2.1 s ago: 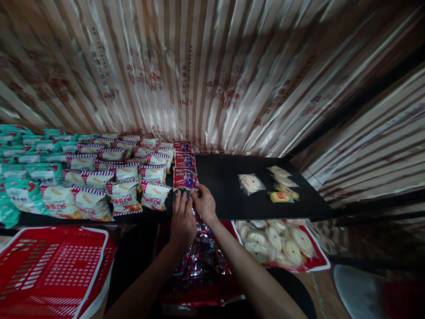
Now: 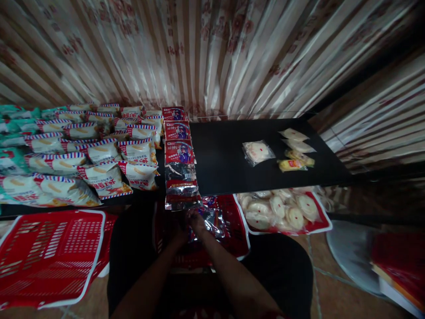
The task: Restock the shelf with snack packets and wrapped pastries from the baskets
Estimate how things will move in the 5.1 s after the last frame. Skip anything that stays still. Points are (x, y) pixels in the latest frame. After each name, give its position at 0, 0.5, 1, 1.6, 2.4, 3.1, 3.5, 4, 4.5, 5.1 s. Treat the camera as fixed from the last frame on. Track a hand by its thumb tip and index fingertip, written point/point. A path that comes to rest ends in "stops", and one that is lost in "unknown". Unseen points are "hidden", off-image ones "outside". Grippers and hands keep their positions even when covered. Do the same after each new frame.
red and silver snack packet: hidden (202, 234) (217, 253) (224, 228) (179, 181) (180, 174) (176, 176) (177, 171) (179, 171) (180, 180)

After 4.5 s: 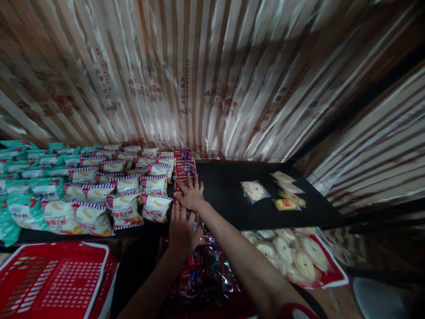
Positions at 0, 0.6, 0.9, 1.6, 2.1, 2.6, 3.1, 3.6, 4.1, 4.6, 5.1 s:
red and silver snack packet: hidden hidden hidden (209, 203) (230, 203) (221, 207) (216, 208) (213, 209) (219, 200) stops
red and silver snack packet: (187, 205) (189, 213) (188, 213) (185, 204) (187, 206) (188, 206) (186, 207) (185, 206) (187, 205) (188, 208) (186, 214)
left hand: (199, 225)/(195, 210) (198, 225)/(196, 206) (195, 223)/(195, 206) (190, 234)/(188, 217) (192, 225)/(191, 210) (200, 244)/(188, 218) (189, 246)/(185, 228) (196, 232)/(195, 216) (193, 228)/(193, 216) (185, 234)/(191, 225) (184, 247)/(190, 238)
right hand: (174, 194)/(177, 182) (215, 221)/(212, 213) (203, 242)/(202, 235) (228, 222)/(227, 224) (243, 226)/(246, 224) (235, 229)/(237, 226) (231, 231)/(233, 229) (227, 230)/(228, 230) (231, 213)/(234, 213) (203, 215)/(202, 216) (199, 231)/(200, 225)

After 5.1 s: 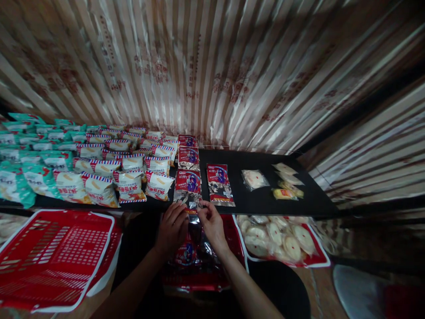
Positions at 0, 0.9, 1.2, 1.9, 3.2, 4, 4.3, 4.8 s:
red and silver snack packet: (220, 184) (223, 185) (221, 179) (189, 184) stops
red and silver snack packet: (187, 194) (188, 193) (188, 193) (190, 209) (186, 209) stops
red and silver snack packet: hidden hidden hidden hidden hidden (196, 245) (208, 253) (231, 274)
left hand: (185, 221)/(190, 215) (193, 207)/(195, 198) (192, 207)/(193, 197) (185, 214)/(189, 204) (191, 235)/(199, 226) (187, 251)/(190, 247) (195, 259)/(199, 236) (218, 280)/(210, 272)
right hand: (199, 209)/(200, 204) (224, 190)/(228, 190) (225, 182)/(226, 183) (194, 187)/(197, 184) (218, 186)/(215, 180) (199, 235)/(196, 234) (219, 261)/(215, 263) (257, 249)/(247, 245)

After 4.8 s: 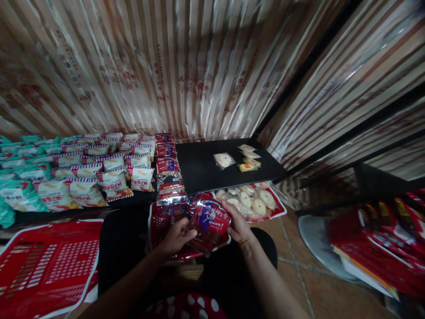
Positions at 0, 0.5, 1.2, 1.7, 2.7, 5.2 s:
red and silver snack packet: (207, 225) (200, 202) (199, 174) (192, 164) (168, 142) (167, 142)
left hand: (198, 231)/(194, 231) (191, 204)/(189, 205) (199, 191)/(189, 172) (192, 170)/(192, 164) (175, 154)/(172, 145) (174, 223)/(172, 226)
right hand: (221, 201)/(216, 202) (205, 204)/(201, 200) (198, 169)/(195, 169) (191, 167)/(194, 160) (171, 140)/(169, 137) unknown

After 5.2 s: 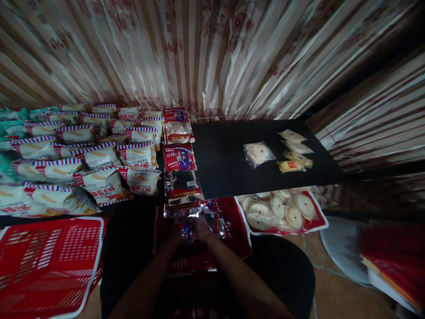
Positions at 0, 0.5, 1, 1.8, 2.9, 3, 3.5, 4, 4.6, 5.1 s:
red and silver snack packet: (189, 230) (192, 233) (200, 252) (214, 217) (180, 137) (179, 137) stops
left hand: (183, 223)/(181, 225) (185, 226)/(184, 228) (200, 241)/(200, 241) (196, 239)/(197, 240) (189, 169)/(188, 152) (189, 170)/(188, 154) (189, 172)/(188, 156) (190, 172)/(189, 159) (199, 249)/(205, 242) (187, 227)/(185, 228)

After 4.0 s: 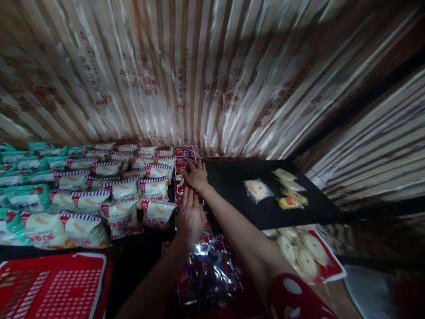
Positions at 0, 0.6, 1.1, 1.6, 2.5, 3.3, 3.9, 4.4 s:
red and silver snack packet: hidden hidden (190, 286) (204, 294) (219, 250) (192, 196) stops
left hand: (199, 208)/(197, 195) (209, 300)/(215, 292) (193, 274)/(190, 276) (205, 314)/(207, 295) (212, 276)/(205, 248) (189, 227)/(187, 210) stops
right hand: (182, 172)/(189, 163) (227, 253)/(224, 251) (193, 285)/(195, 285) unknown

